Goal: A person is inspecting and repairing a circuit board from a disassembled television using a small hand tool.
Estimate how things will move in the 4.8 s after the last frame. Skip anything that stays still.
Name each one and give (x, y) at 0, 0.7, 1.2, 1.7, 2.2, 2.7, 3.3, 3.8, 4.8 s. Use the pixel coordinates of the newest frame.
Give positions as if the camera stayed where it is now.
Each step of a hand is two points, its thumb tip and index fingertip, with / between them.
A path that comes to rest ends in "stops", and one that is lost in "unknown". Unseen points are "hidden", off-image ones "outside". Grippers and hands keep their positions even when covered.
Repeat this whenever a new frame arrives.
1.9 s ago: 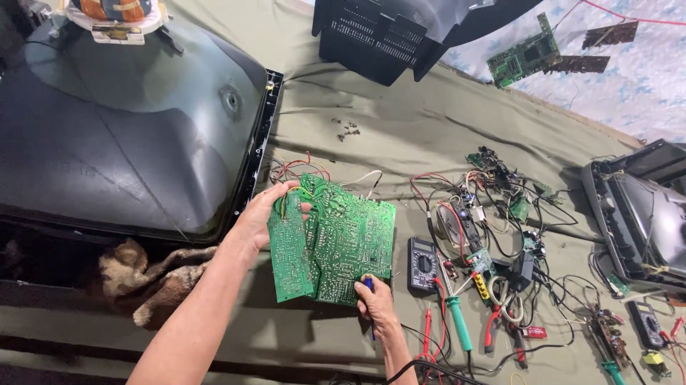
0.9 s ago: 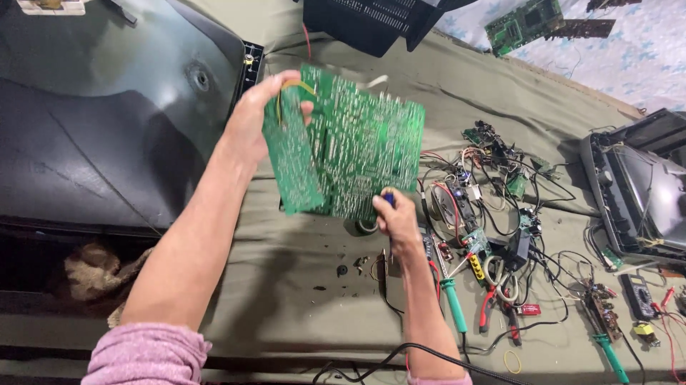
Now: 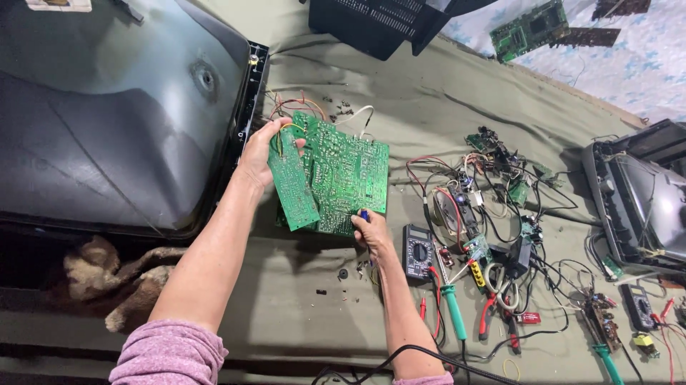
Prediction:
small green circuit board: (293, 182) (290, 220) (282, 268) (278, 265) (278, 266) (278, 266) stops
blue screwdriver: (366, 222) (377, 218) (371, 269) (345, 289) stops
left hand: (281, 123)/(289, 121) (266, 154)/(280, 147) (240, 228)/(258, 216) (242, 230)/(253, 219) (236, 228)/(253, 217) (240, 231)/(253, 217) (242, 231)/(255, 218) (240, 231)/(253, 218) (262, 252)/(232, 227)
right hand: (352, 217)/(357, 216) (366, 215)/(364, 220) (408, 277)/(390, 268) (357, 293)/(352, 286) (349, 286)/(343, 280) (355, 281)/(349, 280) (355, 282)/(355, 283) (351, 282)/(351, 284) (355, 285)/(351, 286)

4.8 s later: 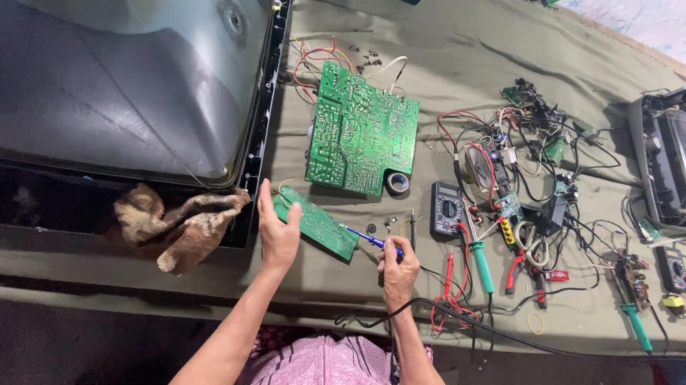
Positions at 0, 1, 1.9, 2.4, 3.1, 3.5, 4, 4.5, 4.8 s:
small green circuit board: (317, 225) (317, 224) (335, 227) stops
blue screwdriver: (375, 242) (372, 239) (386, 233) (381, 223) (382, 221) (386, 221) (385, 222) (381, 224) (380, 224)
left hand: (298, 206)/(268, 181) (325, 253)/(335, 214) (342, 243)/(331, 211) stops
right hand: (389, 240)/(385, 241) (381, 237)/(380, 239) (397, 232)/(394, 233) (393, 220)/(390, 222) (394, 217)/(390, 219) (399, 217)/(395, 220) (395, 218)/(392, 221) (391, 220)/(388, 221) (389, 221)/(387, 222)

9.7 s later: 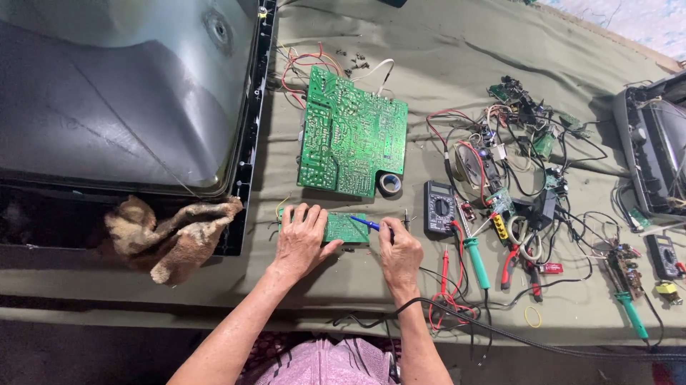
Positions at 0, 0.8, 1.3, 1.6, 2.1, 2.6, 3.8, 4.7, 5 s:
right hand: (383, 224)/(381, 225) (387, 226)/(386, 228) (385, 228)/(382, 230) (383, 227)/(381, 229) (385, 227)/(382, 228) (378, 226)/(375, 227) (375, 222)/(371, 224) stops

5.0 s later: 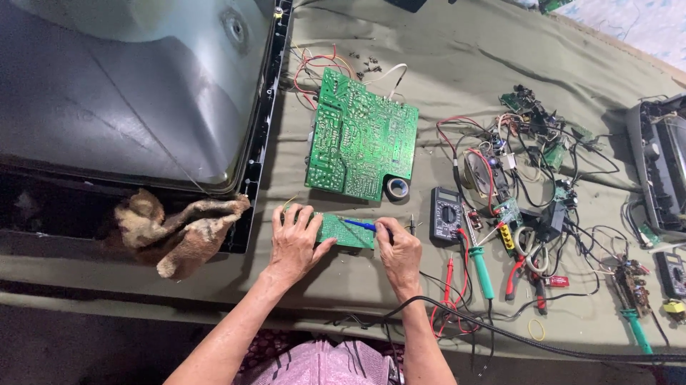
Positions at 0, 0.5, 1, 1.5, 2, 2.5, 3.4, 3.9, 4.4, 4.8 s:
blue screwdriver: (368, 226) (361, 226) (364, 227) (358, 228) (355, 229) (353, 228) (357, 226) (364, 226) stops
right hand: (379, 223)/(376, 226) (372, 224)/(368, 226) (374, 225)/(371, 226) (369, 224)/(365, 227) (363, 227)/(362, 228) (362, 225)/(360, 228) (367, 224)/(365, 225) (376, 225)/(371, 226) stops

